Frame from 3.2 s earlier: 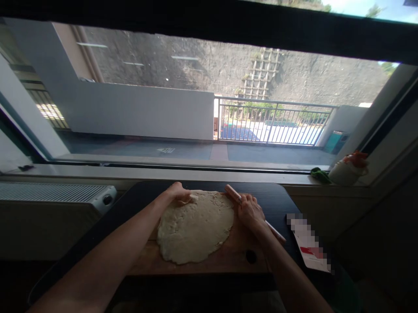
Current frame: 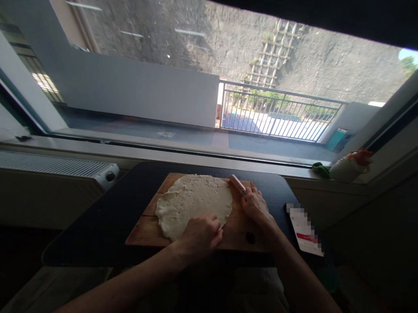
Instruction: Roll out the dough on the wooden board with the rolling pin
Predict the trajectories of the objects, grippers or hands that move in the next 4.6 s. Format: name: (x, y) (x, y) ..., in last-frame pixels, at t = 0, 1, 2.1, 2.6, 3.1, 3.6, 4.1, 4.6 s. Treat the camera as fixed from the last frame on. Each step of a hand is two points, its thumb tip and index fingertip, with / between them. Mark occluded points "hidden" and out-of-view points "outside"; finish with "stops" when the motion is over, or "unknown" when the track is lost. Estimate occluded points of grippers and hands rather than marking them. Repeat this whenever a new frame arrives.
thin rolling pin with red and white label: (251, 198) (250, 216) (247, 214) (241, 206) (240, 202) (241, 199) stops
left hand: (220, 226)/(218, 230) (193, 204)/(196, 202) (194, 200)/(198, 200) (229, 193)/(227, 182) (229, 190)/(227, 179) (231, 185)/(228, 176) (232, 185)/(227, 177) (233, 182)/(229, 175)
right hand: (244, 197)/(245, 193) (213, 192)/(218, 188) (238, 215)/(238, 201) (253, 201)/(252, 195) (253, 202)/(254, 196) (254, 200)/(257, 192) (255, 202)/(259, 193) (257, 201)/(262, 193)

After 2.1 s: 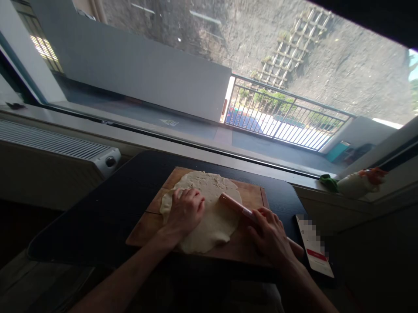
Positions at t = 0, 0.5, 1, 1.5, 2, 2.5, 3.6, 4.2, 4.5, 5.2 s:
thin rolling pin with red and white label: (259, 222) (252, 212) (251, 207) (251, 203) (252, 202) (254, 202) (241, 197) (214, 196) (213, 199) (214, 190)
left hand: (205, 200)/(208, 201) (241, 196)/(238, 184) (241, 193)/(238, 181) (242, 188)/(238, 177) (243, 188)/(237, 178) (244, 184)/(239, 176) (230, 192)/(227, 192) (209, 186)/(210, 174) (210, 186)/(209, 174) (212, 176)/(208, 167)
right hand: (250, 221)/(249, 207) (266, 208)/(264, 201) (266, 209)/(266, 202) (266, 207)/(268, 198) (267, 210)/(270, 200) (269, 209)/(273, 200) (264, 210)/(257, 204) (227, 187)/(228, 179) (225, 188)/(227, 181) (228, 178)/(231, 172)

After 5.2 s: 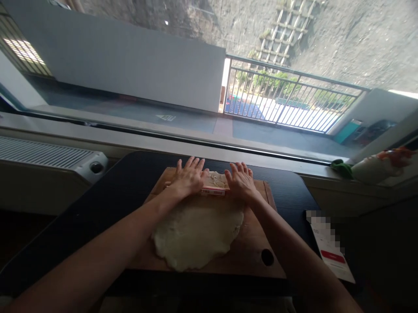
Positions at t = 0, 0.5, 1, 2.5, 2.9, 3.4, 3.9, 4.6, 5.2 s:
thin rolling pin with red and white label: (211, 190) (212, 193) (210, 198) (213, 194) (212, 197) (214, 196) (213, 196) (205, 230) (207, 204)
left hand: (207, 175)/(203, 164) (207, 180)/(205, 169) (207, 185)/(205, 172) (209, 184)/(204, 171) (209, 188)/(204, 173) (209, 188)/(204, 172) (209, 188)/(203, 171) (181, 249)/(191, 223) (206, 188)/(201, 174)
right hand: (226, 176)/(230, 168) (225, 179)/(229, 171) (224, 186)/(227, 176) (225, 185)/(228, 179) (225, 190)/(228, 183) (227, 188)/(228, 185) (227, 188)/(230, 181) (243, 248)/(232, 227) (225, 186)/(225, 177)

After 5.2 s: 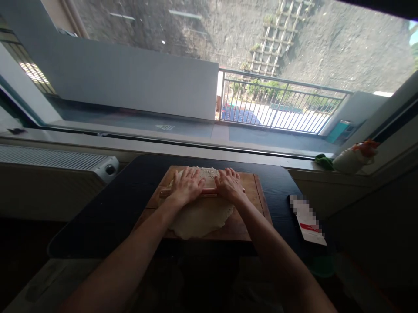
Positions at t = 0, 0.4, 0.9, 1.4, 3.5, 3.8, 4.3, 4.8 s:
flat sheet of dough: (201, 203) (201, 203) (201, 203) (201, 203) (203, 190) (203, 192) (197, 190) (197, 190)
thin rolling pin with red and white label: (204, 191) (204, 194) (204, 194) (200, 215) hidden (229, 177) (196, 195) (202, 206)
left hand: (203, 178)/(199, 169) (203, 189)/(199, 177) (203, 189)/(198, 177) (159, 194)/(161, 186) (182, 177)/(174, 180) (178, 188)/(177, 186) (168, 173)/(172, 171) (189, 186)/(187, 175)
right hand: (218, 176)/(219, 170) (215, 187)/(218, 180) (214, 188)/(220, 178) (229, 214)/(218, 204) unknown

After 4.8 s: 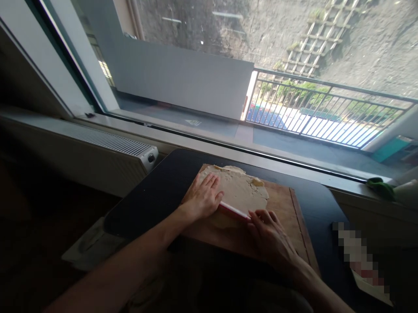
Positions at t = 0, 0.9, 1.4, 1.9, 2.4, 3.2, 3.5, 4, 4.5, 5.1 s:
thin rolling pin with red and white label: (235, 213) (232, 220) (233, 221) (233, 222) (232, 220) (233, 223) (235, 212) (233, 214) (232, 222) (233, 216)
left hand: (224, 188)/(221, 176) (222, 198)/(217, 183) (219, 204)/(215, 186) (220, 202)/(215, 185) (221, 201)/(216, 184) (223, 207)/(218, 189) (227, 196)/(220, 181) (226, 198)/(219, 182) (223, 211)/(219, 189) (224, 207)/(218, 186)
right hand: (251, 222)/(246, 214) (252, 242)/(246, 220) (247, 251)/(248, 221) (247, 249)/(247, 220) (247, 243)/(249, 215) (247, 249)/(249, 217) (249, 224)/(254, 204) (249, 225)/(253, 203) (248, 243)/(249, 213) (248, 234)/(251, 207)

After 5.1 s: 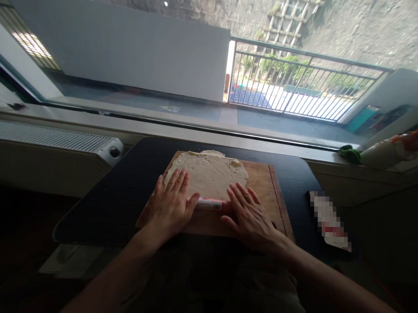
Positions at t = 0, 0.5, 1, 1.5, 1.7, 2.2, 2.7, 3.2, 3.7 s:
thin rolling pin with red and white label: (208, 204) (209, 196) (210, 195) (208, 190) (208, 200) (209, 188) (211, 185) (203, 177) (240, 152)
left hand: (197, 197)/(190, 175) (200, 187)/(192, 169) (200, 185)/(191, 167) (202, 173)/(191, 161) (202, 180)/(192, 164) (204, 171)/(195, 157) (206, 166)/(197, 154) (172, 178)/(175, 169) (178, 170)/(170, 175)
right hand: (224, 220)/(226, 192) (224, 205)/(230, 183) (223, 202)/(229, 180) (224, 187)/(230, 171) (223, 197)/(228, 178) (224, 182)/(228, 168) (227, 174)/(230, 163) (233, 180)/(230, 176) (247, 174)/(247, 171)

